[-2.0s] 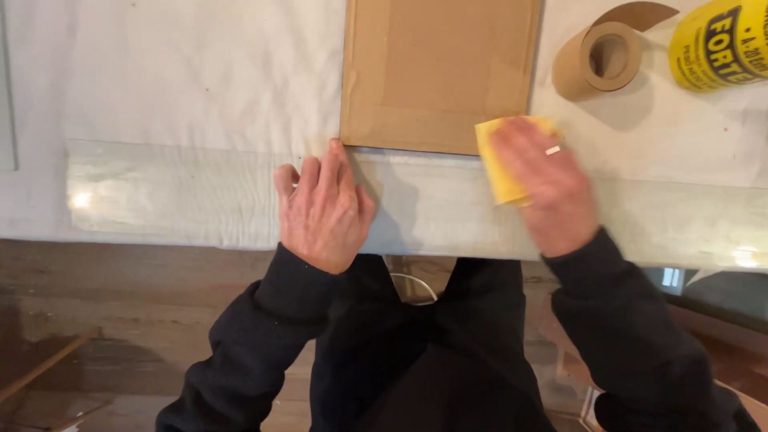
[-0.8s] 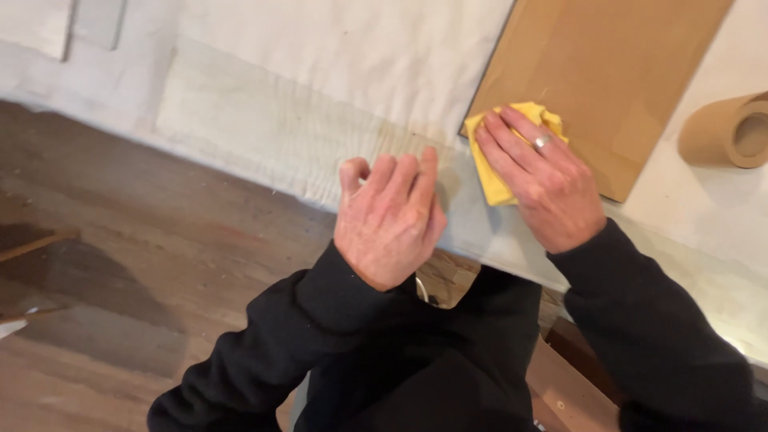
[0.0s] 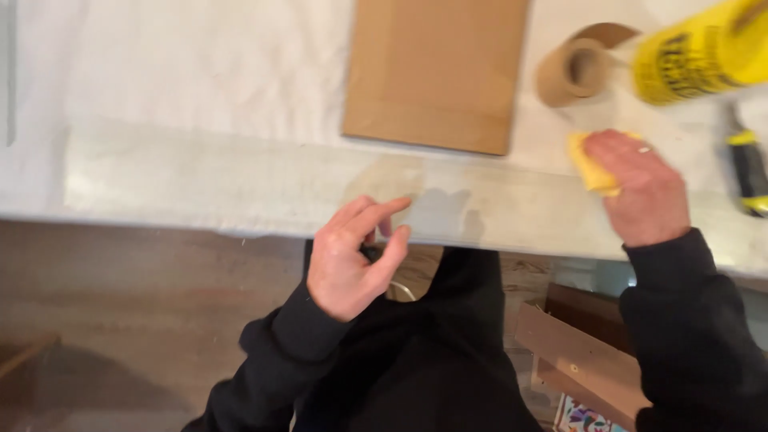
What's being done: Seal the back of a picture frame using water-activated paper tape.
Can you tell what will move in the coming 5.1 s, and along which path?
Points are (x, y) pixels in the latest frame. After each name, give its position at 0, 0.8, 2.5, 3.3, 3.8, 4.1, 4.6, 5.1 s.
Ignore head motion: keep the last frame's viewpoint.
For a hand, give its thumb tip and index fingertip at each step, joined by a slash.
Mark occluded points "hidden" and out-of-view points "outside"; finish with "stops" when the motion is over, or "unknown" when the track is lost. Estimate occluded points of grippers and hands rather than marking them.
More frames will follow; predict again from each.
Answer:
yellow cloth: (598, 161) (661, 144) stops
brown-backed picture frame: (434, 62) (427, 24) (458, 14) (428, 45) stops
roll of brown paper tape: (572, 72) (572, 72) (572, 72) (586, 62) (488, 117) (448, 125) (431, 123) (431, 117)
left hand: (405, 232)/(407, 201) (430, 144)/(430, 144) outside (575, 94)/(592, 5) (510, 113)/(463, 76) (400, 119)/(407, 103) (355, 130)/(347, 102) (352, 145)/(350, 119)
right hand: (612, 186)/(581, 151) outside (500, 145)/(457, 116) (542, 212)/(526, 207) (456, 144)/(510, 83) (416, 153)/(435, 98) (409, 150)/(420, 104) (408, 145)/(421, 99)

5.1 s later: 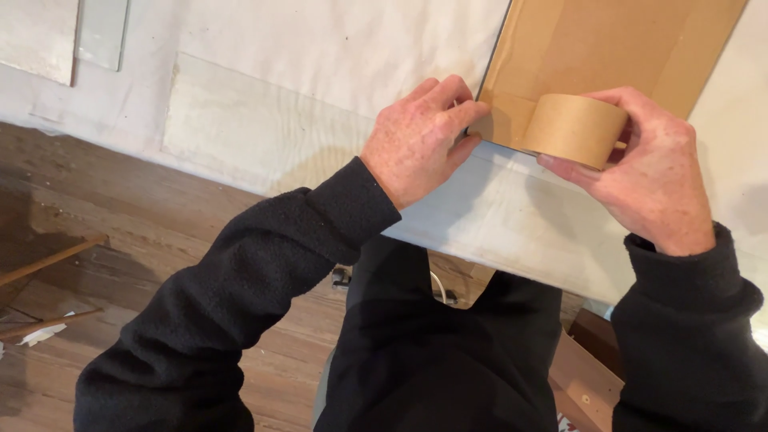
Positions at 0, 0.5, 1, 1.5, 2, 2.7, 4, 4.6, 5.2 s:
roll of brown paper tape: (575, 131) (571, 127) (573, 124) (577, 127) (579, 131) (678, 160) (717, 184) (696, 185) (721, 188)
left hand: (470, 141)/(480, 111) (470, 138)/(482, 108) (472, 137)/(484, 107) (469, 142)/(486, 107) (470, 136)/(478, 116) (468, 128)/(475, 108) (474, 124)/(490, 101) (474, 126)/(484, 106) (610, 194)/(659, 147)
right hand: (542, 160)/(577, 108) (543, 158)/(575, 107) (544, 156)/(576, 106) (547, 158)/(581, 109) (547, 162)/(581, 111) (635, 189)/(674, 145) (679, 214)/(741, 157) (669, 211)/(725, 155) (697, 214)/(764, 156)

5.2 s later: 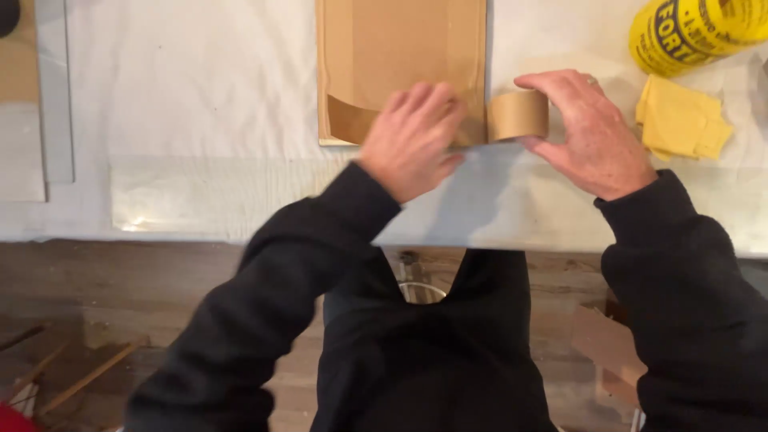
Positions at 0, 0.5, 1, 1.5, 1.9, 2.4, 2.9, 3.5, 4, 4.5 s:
roll of brown paper tape: (518, 115) (547, 100) (555, 91) (553, 101) stops
left hand: (448, 153)/(448, 105) (472, 135)/(490, 89) (486, 150)/(490, 107) (529, 291)/(532, 269) (558, 258)/(555, 238) (563, 214)/(558, 187) (556, 181)/(548, 170) (551, 173)/(549, 165) (541, 173)/(544, 166) (554, 187)/(544, 161)
right hand: (518, 142)/(522, 80) (565, 126)/(592, 68) (586, 106)/(600, 62) (610, 113)/(600, 79) (590, 267)/(603, 230) (583, 216)/(584, 193) (575, 182)/(568, 171) (578, 182)/(574, 171) (587, 180)/(581, 173) (597, 174)/(590, 167)

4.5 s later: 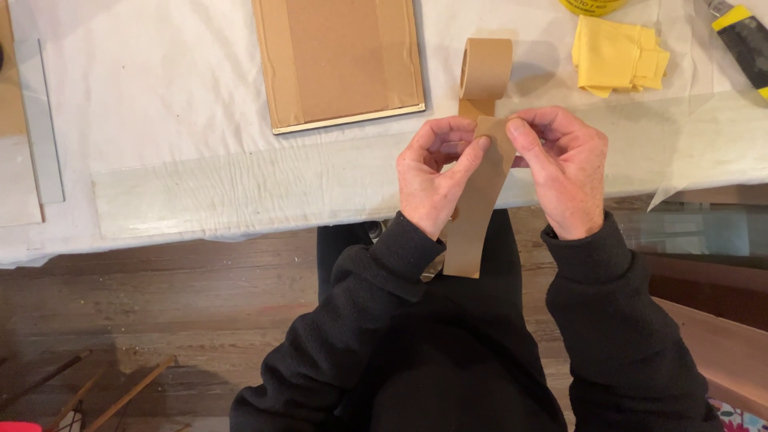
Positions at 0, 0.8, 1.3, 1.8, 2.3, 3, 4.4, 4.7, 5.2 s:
black and yellow utility knife: (743, 40) (743, 40) (743, 40) (743, 40) (743, 40) (743, 40) (743, 40) (743, 40) outside
left hand: (483, 145)/(471, 124) (490, 135)/(488, 130) (487, 141)/(485, 136) (498, 151)/(494, 147) (488, 158)/(488, 145) (484, 165)/(483, 158) (483, 172)/(484, 162) (462, 165)/(460, 154) (450, 152)/(454, 146)
right hand: (514, 124)/(510, 120) (508, 135)/(509, 125) (556, 142)/(553, 130) (514, 156)/(515, 142) (512, 157)/(513, 146) (506, 161)/(508, 149) (516, 167)/(524, 161) (728, 86)/(740, 73) (761, 70)/outside

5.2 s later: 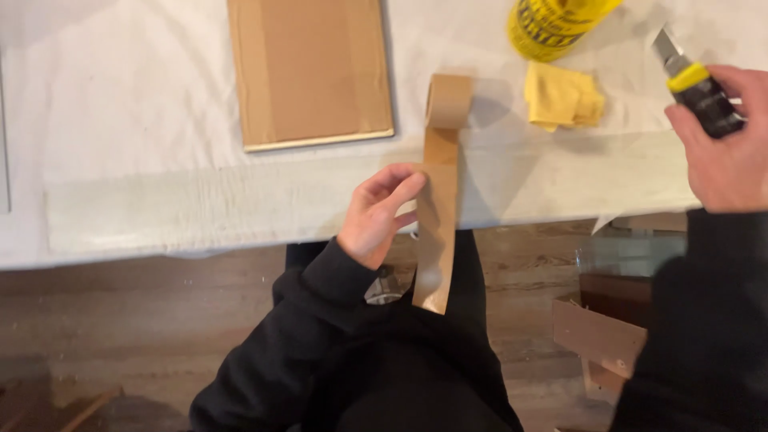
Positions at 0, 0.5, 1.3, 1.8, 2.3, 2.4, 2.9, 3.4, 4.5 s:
black and yellow utility knife: (700, 89) (530, 176) (513, 148) (517, 151) (514, 157) (510, 158) (514, 161) (518, 160) (510, 166)
left hand: (413, 178)/(417, 172) (422, 159)/(428, 156) (445, 175)/(443, 153) (443, 178)/(444, 156) (441, 182)/(442, 156) (442, 183)/(444, 159) (442, 190)/(442, 163) (440, 193)/(438, 164) (445, 198)/(443, 168)
right hand: (676, 113)/(710, 81) (535, 197)/(523, 162) (522, 173)/(512, 138) (525, 176)/(514, 140) (524, 178)/(513, 142) (520, 180)/(507, 146) (519, 182)/(507, 149) (523, 183)/(509, 147) (518, 185)/(502, 151)

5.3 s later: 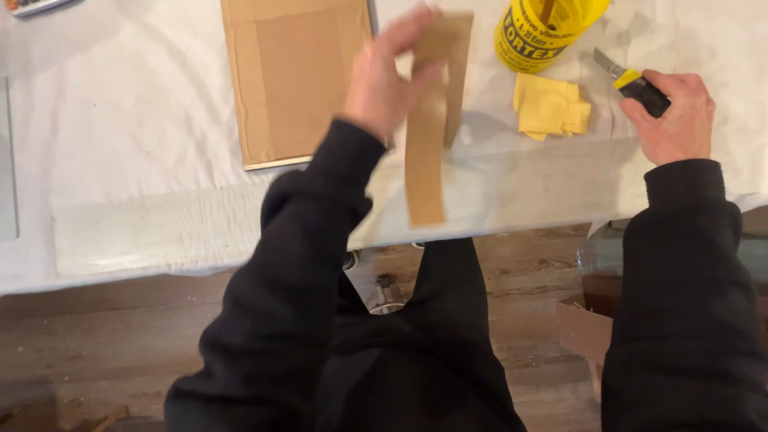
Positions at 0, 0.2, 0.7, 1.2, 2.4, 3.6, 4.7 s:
roll of brown paper tape: (454, 120) (454, 120) (440, 102) (430, 48) stops
strip of brown paper tape: (426, 126) (406, 115) (337, 236) (348, 251) (393, 270) (338, 200) (318, 184)
wooden-handled brush: (547, 12) (547, 12) (547, 12) (547, 12) (547, 12) hidden outside
left hand: (440, 76)/(434, 31) (398, 47)/(382, 1) (325, 170)/(327, 149) (331, 185)/(339, 169) (359, 212)/(378, 180) (264, 217)/(265, 202) (563, 62)/outside
right hand: (633, 109)/(649, 83) (606, 93)/(626, 53) (454, 95)/(444, 68) (443, 32)/(466, 35) (390, 224)/(380, 192) (399, 196)/(393, 179) outside

